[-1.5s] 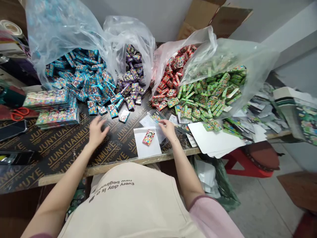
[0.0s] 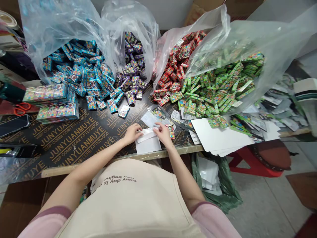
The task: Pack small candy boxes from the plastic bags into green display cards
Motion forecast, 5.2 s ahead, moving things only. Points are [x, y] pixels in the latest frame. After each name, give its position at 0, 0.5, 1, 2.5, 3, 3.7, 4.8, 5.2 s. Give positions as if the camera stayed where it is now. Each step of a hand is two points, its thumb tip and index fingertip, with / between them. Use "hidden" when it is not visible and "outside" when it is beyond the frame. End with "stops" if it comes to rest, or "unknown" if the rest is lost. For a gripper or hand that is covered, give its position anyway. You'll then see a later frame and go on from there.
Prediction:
white paper sheet: [148, 141] [150, 142] [149, 139] [149, 133] [150, 141] stops
red candy box: hidden hidden hidden [174, 127] [151, 134] [154, 137] stops
green display card sleeve: [153, 117] [153, 117] [153, 117] [153, 117] [153, 117] [169, 101] [112, 129] [113, 133]
left hand: [143, 134]/[142, 131] [148, 135]/[147, 136] [145, 126]/[142, 126] [139, 128]/[134, 128] [143, 133]/[140, 132] [143, 129]/[142, 128] [114, 128]/[117, 122] [114, 134]/[120, 129]
right hand: [153, 128]/[153, 124] [153, 133]/[154, 131] [161, 126]/[161, 128] [169, 129]/[176, 119] [152, 131]/[156, 124] [175, 103]/[175, 102] [110, 121]/[115, 120] [113, 128]/[112, 118]

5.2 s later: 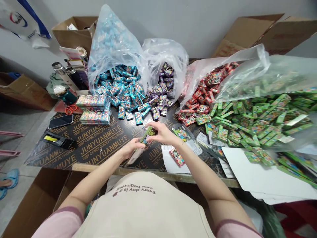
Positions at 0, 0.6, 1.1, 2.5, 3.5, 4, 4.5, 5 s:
green display card sleeve: [142, 143] [145, 141] [150, 137] [151, 151] [139, 142] [129, 145] [125, 146] [125, 142]
blue candy box: [148, 125] [148, 125] [148, 125] [148, 125] [148, 125] [148, 130] [149, 134] [155, 132]
left hand: [145, 145]/[149, 142] [145, 138]/[143, 141] [145, 140]/[144, 140] [149, 139]/[148, 137] [125, 131]/[124, 131] [134, 159]/[140, 142] [134, 153]/[139, 135] [141, 149]/[139, 131]
right hand: [145, 139]/[144, 130] [147, 131]/[147, 129] [150, 142]/[149, 139] [157, 138]/[155, 137] [149, 128]/[151, 119] [148, 137]/[148, 124] [151, 140]/[147, 126] [154, 140]/[156, 120]

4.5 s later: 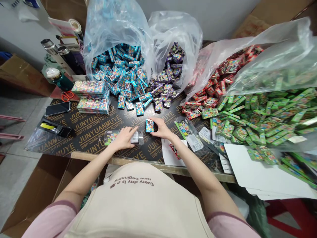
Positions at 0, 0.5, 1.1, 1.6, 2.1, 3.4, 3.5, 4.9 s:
blue candy box: [150, 126] [156, 124] [147, 130] [144, 133] [141, 135] hidden hidden hidden
purple candy box: [158, 104] [158, 104] [158, 104] [158, 104] [160, 104] [143, 135] [144, 136] hidden
red candy box: hidden hidden hidden hidden hidden hidden [190, 108] [152, 130]
left hand: [133, 145]/[139, 127] [140, 141]/[139, 123] [144, 135]/[141, 128] [134, 141]/[135, 120] [135, 143]/[145, 130] [138, 142]/[148, 130] [138, 142]/[148, 133] [135, 144]/[139, 123]
right hand: [151, 132]/[148, 118] [154, 133]/[158, 112] [148, 139]/[148, 122] [144, 141]/[144, 124] [157, 109]/[168, 98] [161, 124]/[172, 108] [177, 113]/[194, 103] [151, 138]/[151, 123]

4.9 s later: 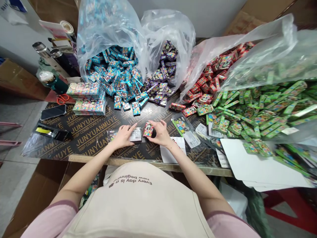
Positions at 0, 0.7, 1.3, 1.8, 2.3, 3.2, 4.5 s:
green display card sleeve: [125, 136] [129, 134] [126, 135] [122, 135] [126, 132] [129, 134] [143, 141]
red candy box: [148, 130] [141, 134] hidden hidden hidden hidden hidden
green candy box: hidden hidden [160, 123] [142, 133] [138, 130] [146, 131] hidden
left hand: [133, 144]/[136, 123] [136, 141]/[137, 121] [154, 130]/[152, 125] [141, 131]/[140, 132] [135, 135]/[134, 130] [132, 142]/[133, 121] [136, 123]/[139, 125]
right hand: [148, 137]/[148, 122] [154, 132]/[156, 118] [162, 126]/[167, 116] [145, 141]/[147, 120] [147, 132]/[146, 118] [146, 140]/[146, 121] [149, 120]/[150, 118]

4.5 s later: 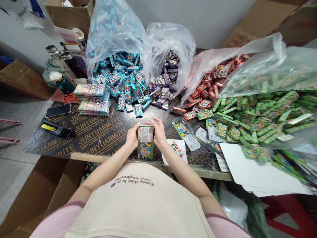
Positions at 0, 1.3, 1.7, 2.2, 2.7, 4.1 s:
left hand: [140, 123]/[142, 126] [151, 131]/[153, 130] [150, 130]/[154, 130] [150, 130]/[148, 131] [150, 130]/[149, 131] [142, 129]/[142, 125]
right hand: [152, 121]/[153, 119] [162, 130]/[158, 129] [163, 139]/[163, 141] [162, 126]/[166, 127] [151, 130]/[153, 129] [162, 128]/[164, 126]

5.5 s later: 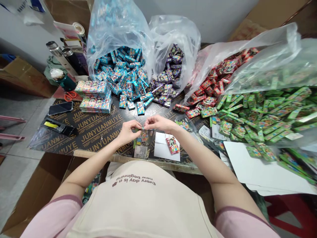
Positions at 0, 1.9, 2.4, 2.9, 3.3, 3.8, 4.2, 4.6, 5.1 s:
green display card sleeve: [144, 143] [138, 114] [126, 109] [91, 106] [90, 106] [95, 105] hidden hidden hidden
filled candy display pack: hidden [55, 103] [57, 105] [60, 108] [63, 110] [95, 102] stops
green display card sleeve: [188, 130] [188, 130] [188, 130] [188, 130] [188, 130] [188, 130] [188, 130] [190, 132] [162, 114]
left hand: [143, 131]/[142, 131] [68, 99]/[62, 98] unknown
right hand: [144, 129]/[147, 129] [145, 119]/[147, 112] [135, 110]/[135, 106] [101, 107]/[101, 98] [100, 114]/[99, 106] [107, 106]/[109, 99] [114, 112]/[115, 100] [185, 128]/[196, 123] [173, 109]/[179, 109]

